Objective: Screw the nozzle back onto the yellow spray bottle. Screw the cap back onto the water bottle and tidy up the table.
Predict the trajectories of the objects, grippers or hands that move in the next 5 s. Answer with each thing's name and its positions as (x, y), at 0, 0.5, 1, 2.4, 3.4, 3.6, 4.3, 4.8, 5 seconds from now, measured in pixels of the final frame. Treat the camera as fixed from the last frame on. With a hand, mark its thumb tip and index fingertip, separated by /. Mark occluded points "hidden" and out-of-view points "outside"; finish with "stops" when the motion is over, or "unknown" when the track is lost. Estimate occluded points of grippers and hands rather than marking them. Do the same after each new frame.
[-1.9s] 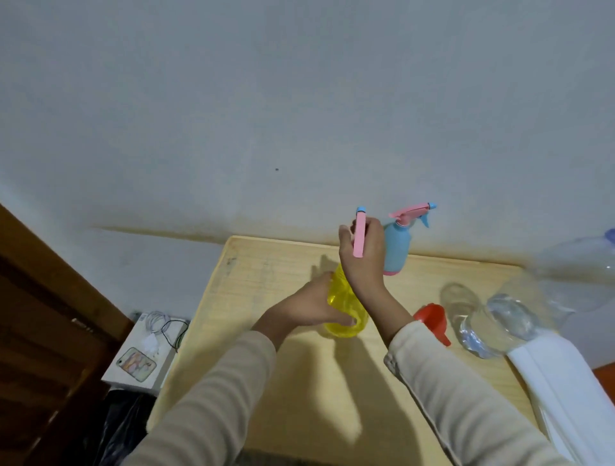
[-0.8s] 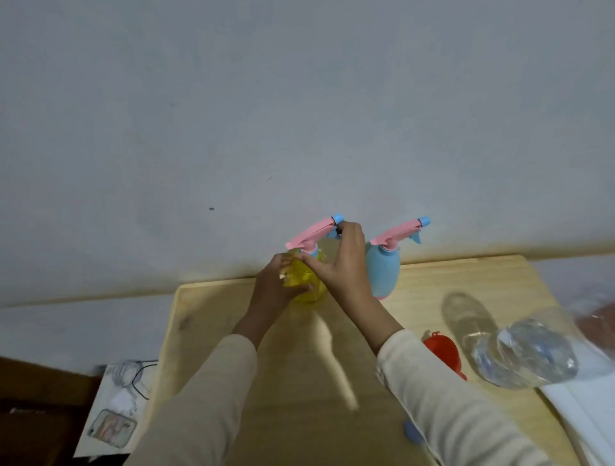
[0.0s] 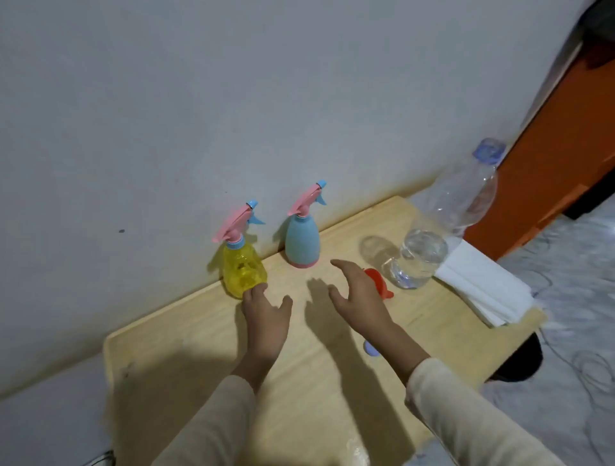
blue bottle cap: (371, 349) (432, 292) (518, 212) (500, 148) (518, 147) (519, 147) (483, 143) (428, 101) (420, 97)
clear plastic water bottle: (448, 215) (448, 215) (455, 220) (458, 227) (465, 225) (483, 222) (449, 211) (409, 162) (400, 155)
red funnel: (377, 283) (377, 283) (377, 283) (377, 283) (377, 283) (377, 283) (372, 270) (352, 230) (351, 232)
left hand: (284, 297)/(264, 285) (482, 211)/(436, 159) (482, 212)/(443, 165) (477, 211)/(441, 166) (484, 210)/(439, 163) (456, 251)/(412, 204) (390, 277)/(368, 254) (369, 231)/(348, 219) (366, 233)/(344, 220)
right hand: (327, 283)/(328, 256) (373, 359)/(366, 347) (504, 219)/(508, 206) (487, 151)/(481, 132) (479, 149)/(488, 149) (480, 147)/(491, 151) (434, 227)/(461, 178) (394, 174)/(423, 141) (386, 167)/(415, 138)

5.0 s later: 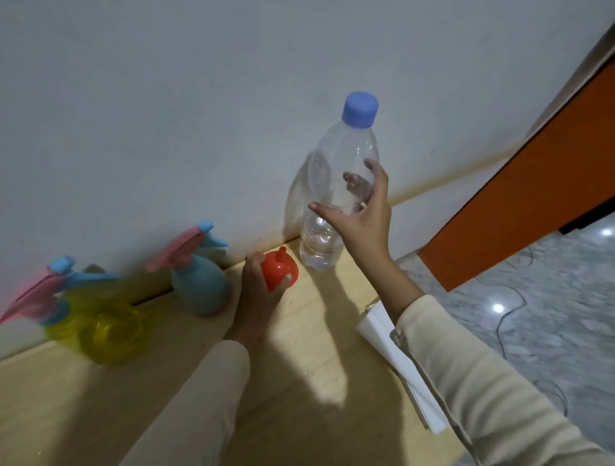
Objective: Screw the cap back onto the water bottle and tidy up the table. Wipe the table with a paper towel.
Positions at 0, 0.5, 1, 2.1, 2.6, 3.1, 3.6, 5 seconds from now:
clear plastic water bottle: (337, 187) (322, 188) stops
white paper towel: (396, 357) (396, 357) (425, 357) (456, 337) (349, 309) (321, 379) (320, 384) (164, 423)
left hand: (293, 276)/(269, 253) (296, 276)/(271, 248) (420, 348)/(409, 324) (434, 289)/(436, 289) (319, 329)/(327, 319) (307, 417)/(311, 405) outside outside
right hand: (312, 205)/(363, 163) (340, 220)/(367, 177) (432, 361)/(430, 344) (475, 301)/(468, 296) (374, 321)/(362, 318) (352, 399)/(342, 394) (289, 400)/(329, 352) outside/(159, 406)

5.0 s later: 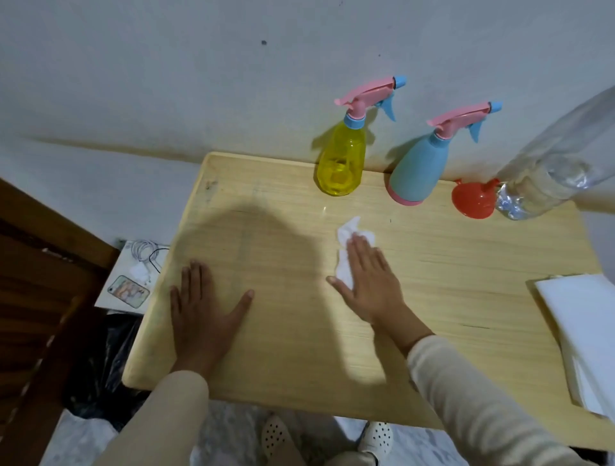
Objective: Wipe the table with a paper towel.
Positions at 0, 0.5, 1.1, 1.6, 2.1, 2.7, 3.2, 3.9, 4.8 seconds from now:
white paper towel: (352, 250) (402, 249) (279, 197) (279, 204) (280, 217) (266, 208) (257, 199) (210, 200) (203, 192)
right hand: (329, 275)/(349, 239) (375, 263)/(406, 248) (241, 222)/(277, 197) (274, 234)/(283, 202) (273, 237)/(283, 197) (253, 225)/(272, 189) (241, 215)/(263, 179) (205, 212)/(203, 177) (199, 227)/(200, 195)

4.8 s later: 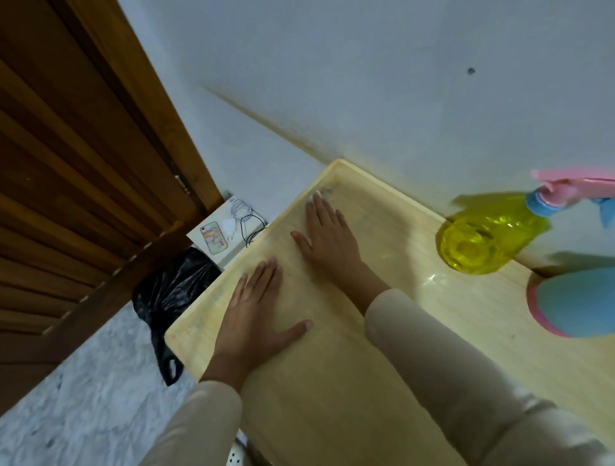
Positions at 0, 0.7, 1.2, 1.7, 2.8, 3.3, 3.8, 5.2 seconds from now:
white paper towel: (316, 197) (484, 328) (368, 333) outside (306, 403) (295, 421) (290, 452) outside
left hand: (311, 320)/(279, 260) (308, 321)/(279, 265) (272, 326)/(267, 278) (259, 364)/(260, 299) (246, 408)/(247, 337) (248, 396)/(246, 346) (247, 426)/(243, 362) outside
right hand: (295, 229)/(311, 198) (422, 339)/(461, 317) (317, 346)/(362, 336) outside (292, 436)/(300, 408) (288, 424)/(310, 379) (293, 458)/(297, 432) outside

